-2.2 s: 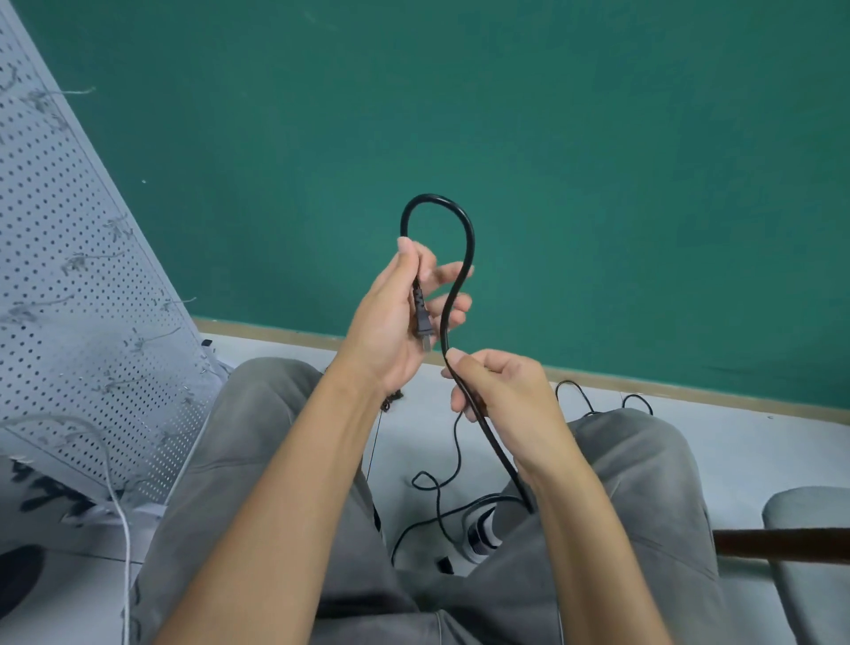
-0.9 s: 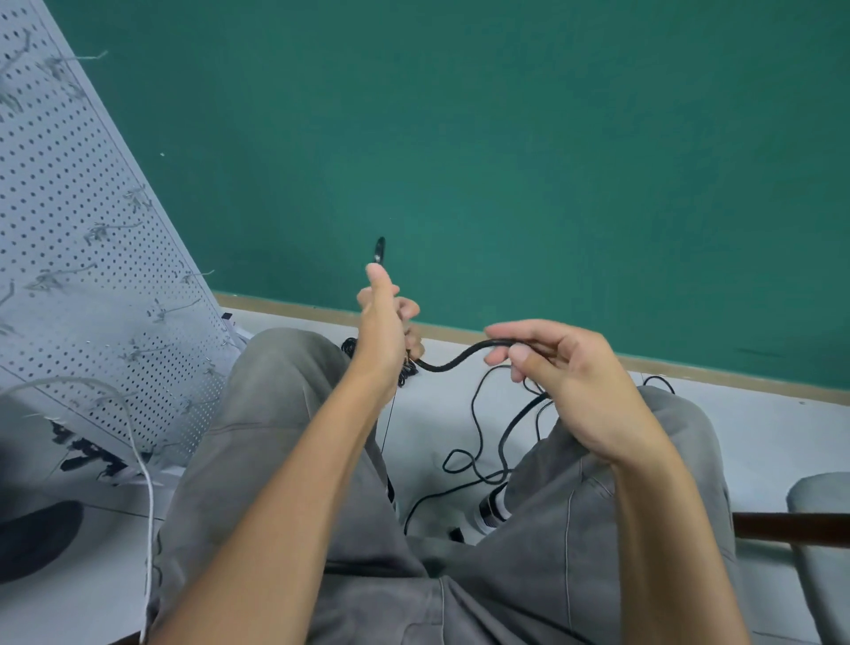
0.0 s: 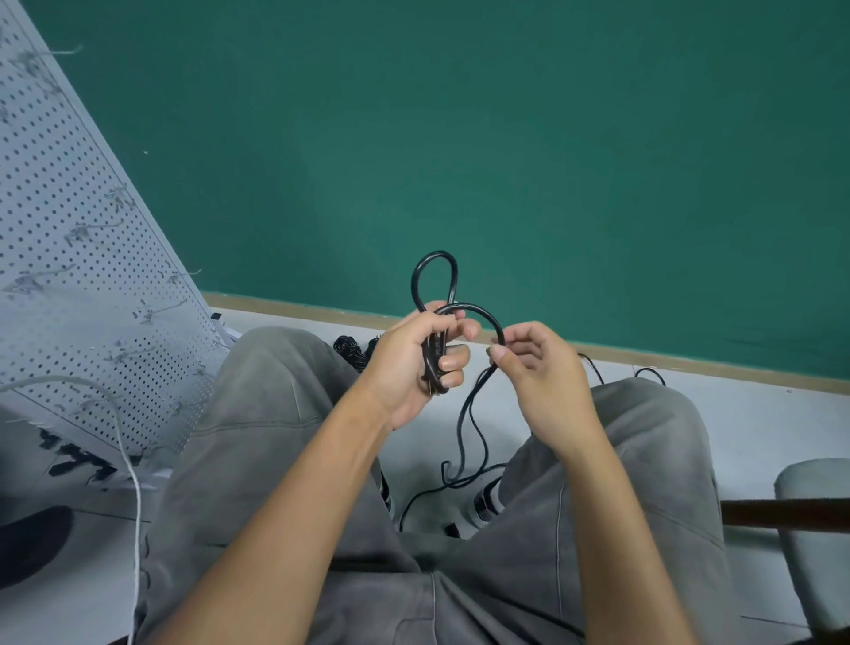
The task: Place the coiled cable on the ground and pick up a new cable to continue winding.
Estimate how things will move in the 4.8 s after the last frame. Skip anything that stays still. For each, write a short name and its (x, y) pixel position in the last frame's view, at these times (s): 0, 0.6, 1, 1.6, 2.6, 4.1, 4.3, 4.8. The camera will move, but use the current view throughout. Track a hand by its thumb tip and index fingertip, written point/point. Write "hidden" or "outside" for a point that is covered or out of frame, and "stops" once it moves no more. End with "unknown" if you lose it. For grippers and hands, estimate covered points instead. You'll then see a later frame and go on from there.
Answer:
black power cable: (437, 332) (459, 350) (428, 328) (359, 256) (459, 350) (456, 357) (473, 382) (495, 389)
left hand: (453, 323)/(457, 315) (511, 351)/(500, 371) (465, 301)/(467, 326) (372, 246)/(374, 267) (496, 357)/(494, 348) (501, 370)/(503, 386) (515, 416)/(494, 421) (540, 421)/(519, 422)
right hand: (493, 348)/(497, 344) (515, 322)/(515, 321) (501, 318)/(461, 345) (433, 396)/(418, 391) (489, 347)/(494, 334) (511, 312)/(495, 314) (508, 313)/(485, 316) (535, 307)/(499, 322)

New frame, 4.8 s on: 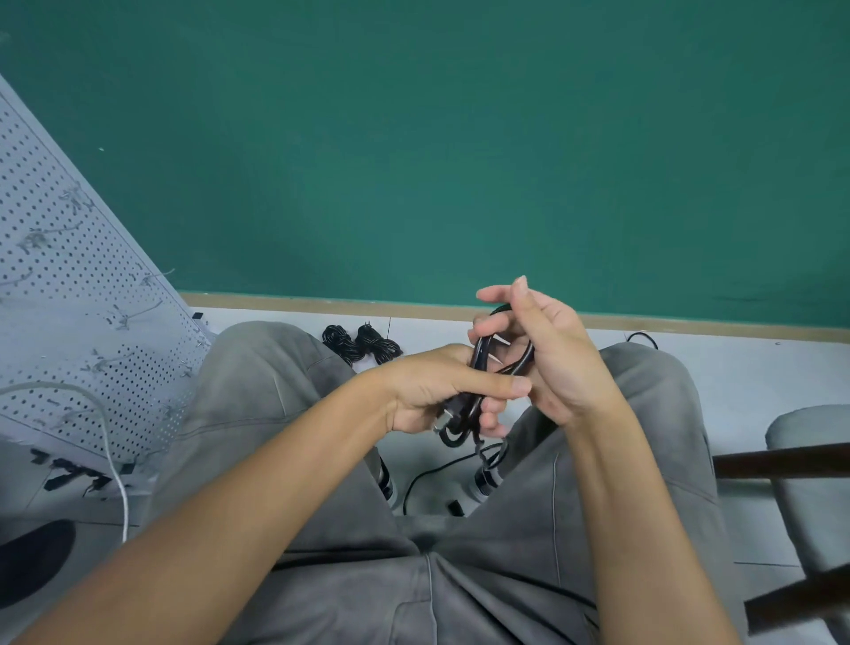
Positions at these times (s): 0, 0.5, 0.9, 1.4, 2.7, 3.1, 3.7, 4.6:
black power cable: (478, 366) (488, 352) (458, 313) (394, 249) (414, 303) (411, 305) (443, 336) (485, 366)
left hand: (527, 395)/(504, 397) (536, 378)/(538, 379) (503, 304)/(513, 322) (400, 210)/(405, 244) (459, 310)/(426, 326) (456, 308)/(440, 329) (485, 365)/(468, 370) (497, 396)/(490, 379)
right hand: (513, 277)/(478, 296) (550, 262)/(501, 287) (551, 262)/(495, 268) (432, 325)/(412, 357) (471, 328)/(470, 331) (471, 330)/(468, 331) (483, 299)/(494, 286) (504, 304)/(489, 327)

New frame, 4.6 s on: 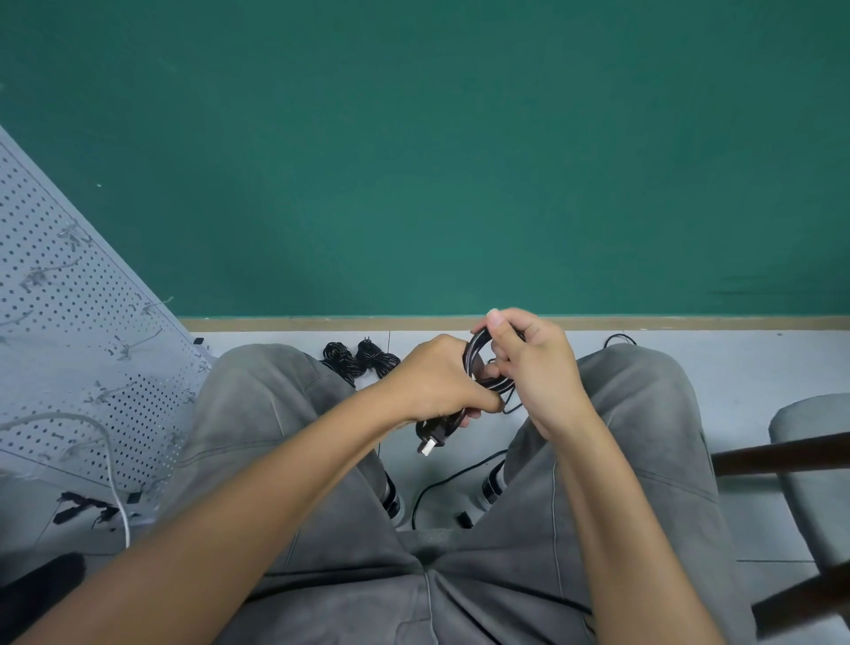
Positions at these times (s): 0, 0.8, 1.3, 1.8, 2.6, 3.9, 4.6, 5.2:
black power cable: (475, 376) (412, 281) (372, 266) (422, 358) (402, 346) (348, 255) (406, 347) (371, 313)
left hand: (489, 406)/(481, 389) (437, 244)/(433, 277) (396, 251)/(374, 276) (447, 316)/(442, 372) (445, 346)/(428, 365) (368, 248)/(358, 264) (430, 304)/(431, 350) (417, 314)/(400, 318)
right hand: (491, 314)/(478, 338) (479, 321)/(414, 349) (434, 382)/(411, 365) (441, 338)/(466, 340) (450, 349)/(452, 343) (409, 394)/(399, 382) (410, 361)/(449, 348) (434, 376)/(427, 378)

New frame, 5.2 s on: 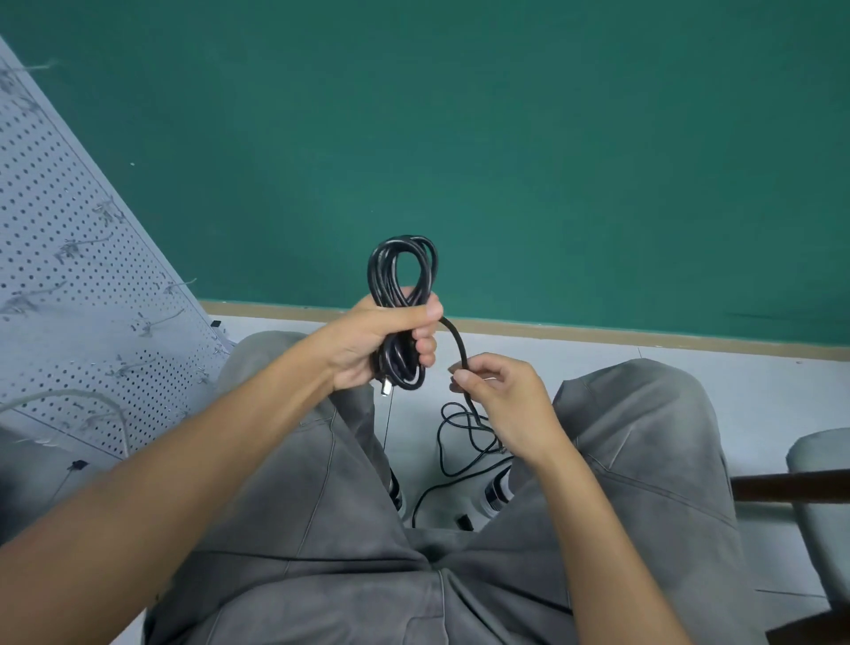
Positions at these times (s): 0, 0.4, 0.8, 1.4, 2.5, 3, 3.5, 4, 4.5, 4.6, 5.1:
black power cable: (400, 309) (409, 333) (446, 355) (424, 292) (448, 333) (404, 295) (443, 342) (451, 321) (403, 257) (406, 268) (440, 343)
left hand: (447, 313)/(430, 315) (450, 343)/(459, 339) (485, 367)/(489, 361) (455, 263)/(446, 287) (493, 329)/(475, 350) (449, 303)/(428, 299) (491, 350)/(471, 366) (495, 321)/(472, 346) (430, 234)/(418, 258) (433, 256)/(420, 281) (473, 323)/(457, 361)
right hand: (456, 376)/(449, 378) (471, 344)/(477, 337) (475, 339)/(481, 337) (476, 337)/(433, 361) (477, 341)/(488, 353) (474, 371)/(473, 365) (481, 340)/(486, 337) (507, 319)/(475, 329) (420, 379)/(421, 403) (439, 382)/(419, 376) (452, 355)/(485, 348)

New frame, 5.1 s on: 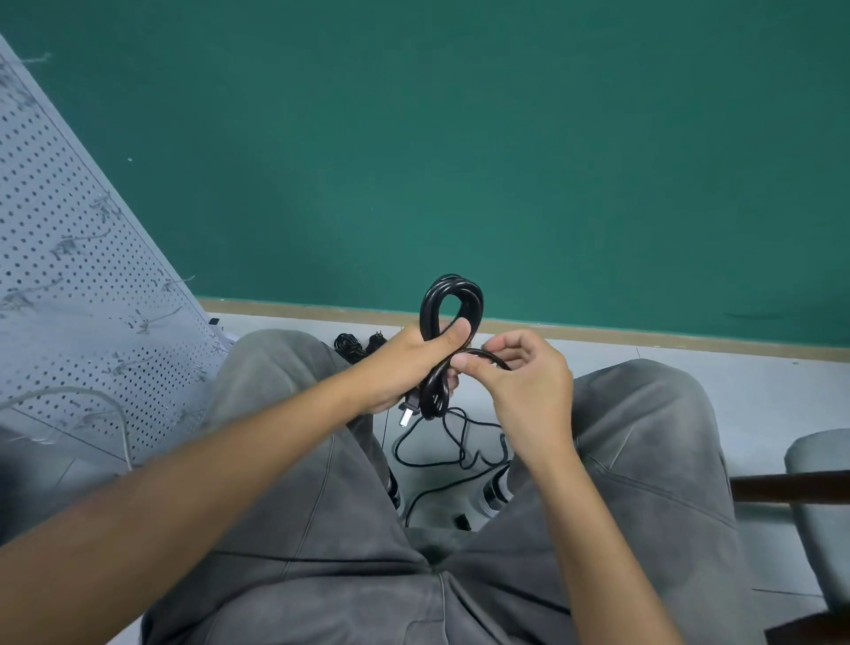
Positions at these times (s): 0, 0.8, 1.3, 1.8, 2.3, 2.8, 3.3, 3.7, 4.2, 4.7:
black power cable: (441, 343) (414, 321) (437, 345) (436, 348) (402, 284) (393, 284) (433, 333) (434, 350) (418, 323) (445, 354)
left hand: (474, 323)/(457, 361) (455, 341)/(443, 337) (474, 366)/(483, 344) (473, 374)/(477, 361) (433, 263)/(419, 279) (423, 268)/(410, 280) (471, 334)/(449, 351) (476, 371)/(469, 372) (462, 344)/(449, 345) (498, 365)/(491, 358)
right hand: (453, 355)/(486, 348) (495, 343)/(491, 335) (469, 334)/(474, 328) (461, 328)/(480, 315) (454, 337)/(432, 334) (445, 390)/(446, 406) (454, 359)/(469, 348) (466, 343)/(472, 348) (472, 354)/(463, 341) (484, 318)/(485, 320)

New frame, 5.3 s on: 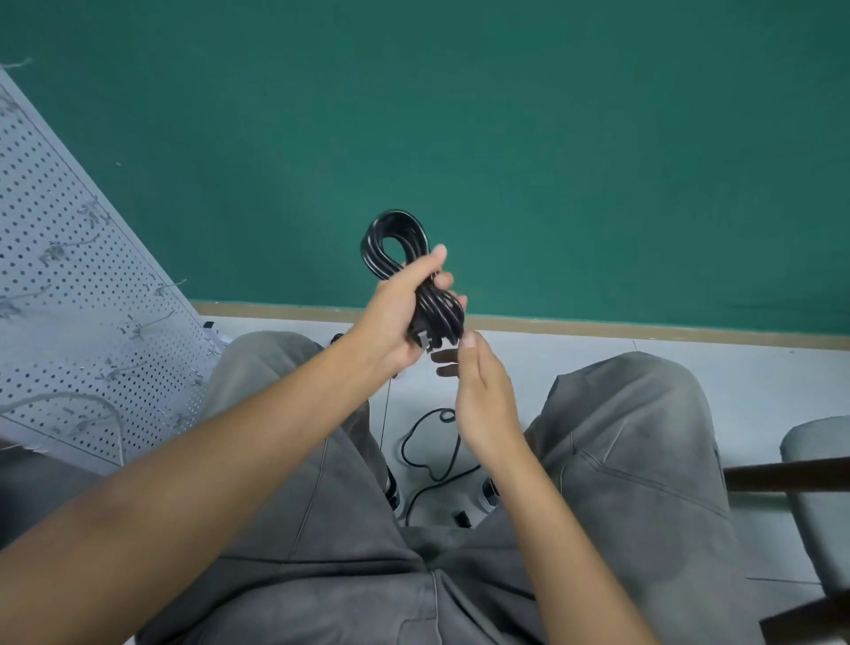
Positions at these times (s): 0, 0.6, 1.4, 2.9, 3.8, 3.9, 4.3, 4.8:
black power cable: (416, 278) (410, 270) (437, 342) (440, 350) (407, 289) (409, 296) (426, 338) (428, 334)
left hand: (449, 255)/(438, 275) (442, 254)/(430, 269) (470, 317)/(473, 342) (479, 374)/(467, 369) (440, 278)/(424, 294) (444, 293)/(420, 304) (455, 322)/(450, 344) (456, 355)/(449, 358)
right hand: (468, 333)/(436, 333) (448, 376)/(438, 388) (466, 346)/(474, 334) (491, 307)/(495, 318) (433, 370)/(425, 393) (442, 381)/(434, 372) (482, 346)/(462, 337) (475, 336)/(490, 327)

